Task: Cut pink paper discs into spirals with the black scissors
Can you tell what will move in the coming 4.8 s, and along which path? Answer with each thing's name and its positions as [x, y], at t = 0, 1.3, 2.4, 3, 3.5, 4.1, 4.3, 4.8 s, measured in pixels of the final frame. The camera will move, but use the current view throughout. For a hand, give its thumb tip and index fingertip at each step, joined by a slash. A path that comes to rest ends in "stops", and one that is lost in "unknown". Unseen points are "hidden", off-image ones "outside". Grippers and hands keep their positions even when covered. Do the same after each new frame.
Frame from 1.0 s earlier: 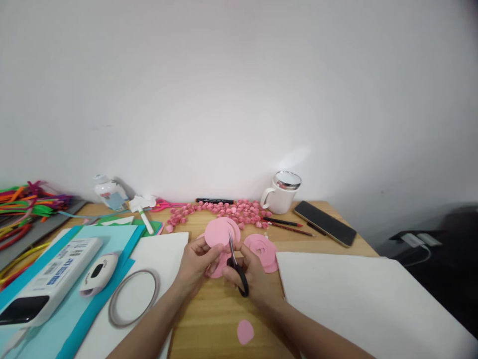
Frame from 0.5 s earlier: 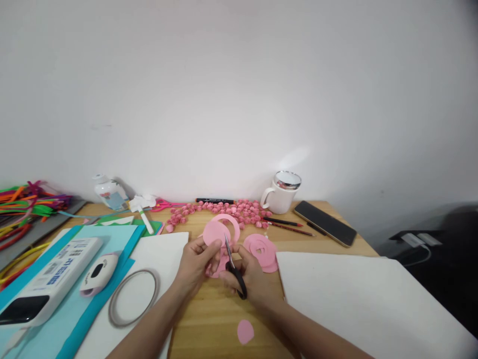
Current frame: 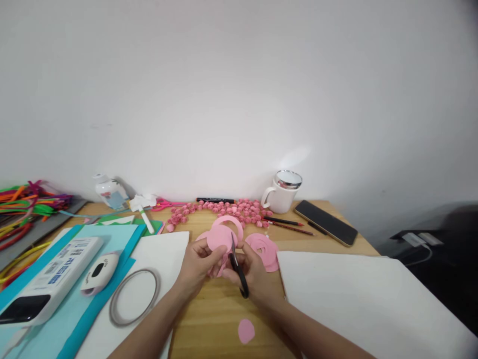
left hand: [228, 247]/[221, 260] [224, 242]/[220, 261] [223, 244]/[215, 256] [219, 240]/[215, 255] [226, 246]/[221, 269] stops
right hand: [220, 277]/[228, 254] [218, 276]/[227, 260] [222, 269]/[228, 256] [221, 271]/[226, 259] [217, 282]/[227, 262] stops

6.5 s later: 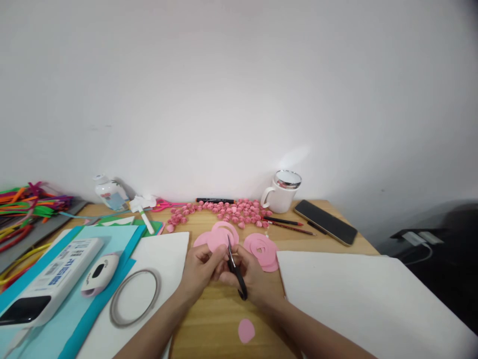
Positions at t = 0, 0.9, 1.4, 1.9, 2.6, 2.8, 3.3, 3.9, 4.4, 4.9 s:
left hand: [226, 247]/[221, 269] [225, 246]/[218, 274] [219, 243]/[214, 270] [221, 243]/[219, 270] [228, 247]/[221, 273] [227, 246]/[221, 273] [218, 241]/[213, 267] [222, 244]/[215, 269] [223, 245]/[215, 270] [215, 240]/[213, 260]
right hand: [218, 281]/[226, 262] [219, 278]/[224, 265] [219, 277]/[224, 269] [217, 282]/[222, 271] [220, 281]/[226, 267] [220, 280]/[225, 266] [219, 277]/[226, 270] stops

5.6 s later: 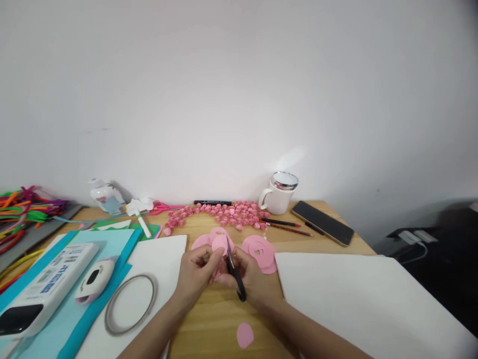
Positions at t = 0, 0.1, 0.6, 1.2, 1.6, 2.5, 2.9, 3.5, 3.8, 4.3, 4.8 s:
black-handled scissors: [233, 269] [233, 269] [234, 269] [234, 266] [248, 254] [304, 209] [281, 231] [245, 241] [240, 246] [235, 251] [249, 244]
pink paper spiral: [220, 242] [220, 243] [220, 243] [221, 249] [222, 254] [264, 212] [259, 245] stops
pink paper disc: hidden hidden hidden hidden hidden [217, 255] [217, 255] [213, 250] [213, 249] [209, 247] [212, 244]
oval pink paper scrap: hidden hidden hidden hidden [216, 242] outside stops
left hand: [223, 250]/[214, 275] [222, 249]/[215, 272] [217, 246]/[217, 261] [217, 244]/[216, 257] [213, 241]/[212, 256] [221, 254]/[216, 249] [219, 256]/[212, 238] [221, 253]/[213, 245] [220, 252]/[213, 246] [200, 243]/[200, 242] [195, 241]/[194, 243]
right hand: [217, 283]/[224, 268] [218, 283]/[224, 268] [216, 278]/[224, 271] [219, 272]/[224, 272] [231, 254]/[243, 243] [284, 212]/[291, 206] [268, 229]/[276, 225] [231, 238]/[235, 242] [224, 247]/[230, 246] [221, 254]/[227, 249] [230, 245]/[239, 234]

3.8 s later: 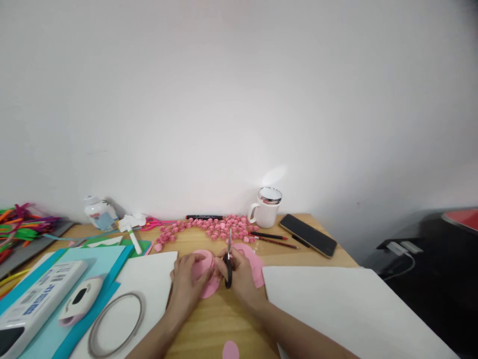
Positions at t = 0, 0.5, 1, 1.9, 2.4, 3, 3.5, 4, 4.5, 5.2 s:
black-handled scissors: [229, 260] [224, 266] [237, 259] [245, 247] [224, 267] [233, 256] [216, 276] [219, 273] [212, 287] [215, 282]
pink paper disc: [203, 264] [198, 262] [201, 259] [222, 274] outside [207, 252] [182, 246] [185, 251] [189, 256] [190, 256]
left hand: [210, 267]/[204, 261] [190, 258]/[191, 257] [185, 257]/[184, 258] [226, 282]/[235, 319] outside [216, 260]/[212, 288] [194, 250]/[193, 271] unknown
right hand: [213, 262]/[219, 261] [210, 269]/[216, 264] [218, 260]/[228, 248] [235, 244]/[232, 249] [214, 272]/[209, 272] [217, 260]/[222, 254] [202, 291]/[205, 273] [203, 282]/[207, 271] [196, 311]/[201, 283] [198, 300]/[207, 286]

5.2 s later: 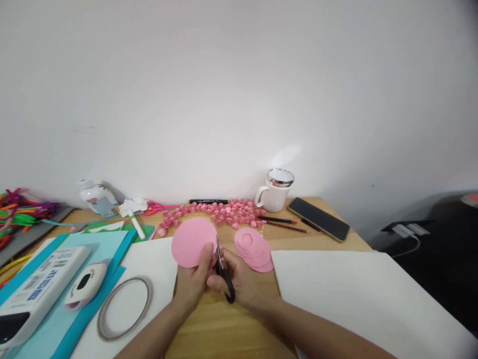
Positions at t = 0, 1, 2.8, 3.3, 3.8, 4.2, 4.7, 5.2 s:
black-handled scissors: [223, 269] [226, 269] [228, 264] [224, 264] [228, 264] stops
pink paper disc: [194, 242] [199, 242] [203, 236] [201, 236] [205, 237] [205, 235] [206, 234] [209, 234]
left hand: [210, 247]/[210, 252] [216, 249]/[211, 248] [214, 246]/[212, 253] [215, 245]/[210, 250] [218, 248]/[213, 250] stops
right hand: [206, 289]/[214, 273] [209, 284]/[218, 268] [211, 275]/[218, 266] [209, 278]/[217, 266] [209, 275]/[220, 261] [211, 273]/[221, 262] [210, 273]/[219, 260] [212, 271]/[221, 257]

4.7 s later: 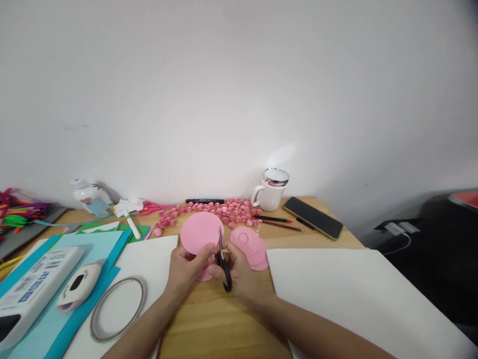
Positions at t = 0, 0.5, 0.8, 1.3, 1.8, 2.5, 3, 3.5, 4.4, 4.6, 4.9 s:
left hand: [213, 247]/[211, 254] [215, 247]/[213, 254] [213, 247]/[211, 254] [212, 246]/[209, 255] [212, 247]/[209, 253] [211, 243]/[202, 263] [211, 244]/[199, 264] [209, 242]/[203, 262] [209, 242]/[198, 265] [207, 241]/[201, 257] [210, 243]/[200, 265]

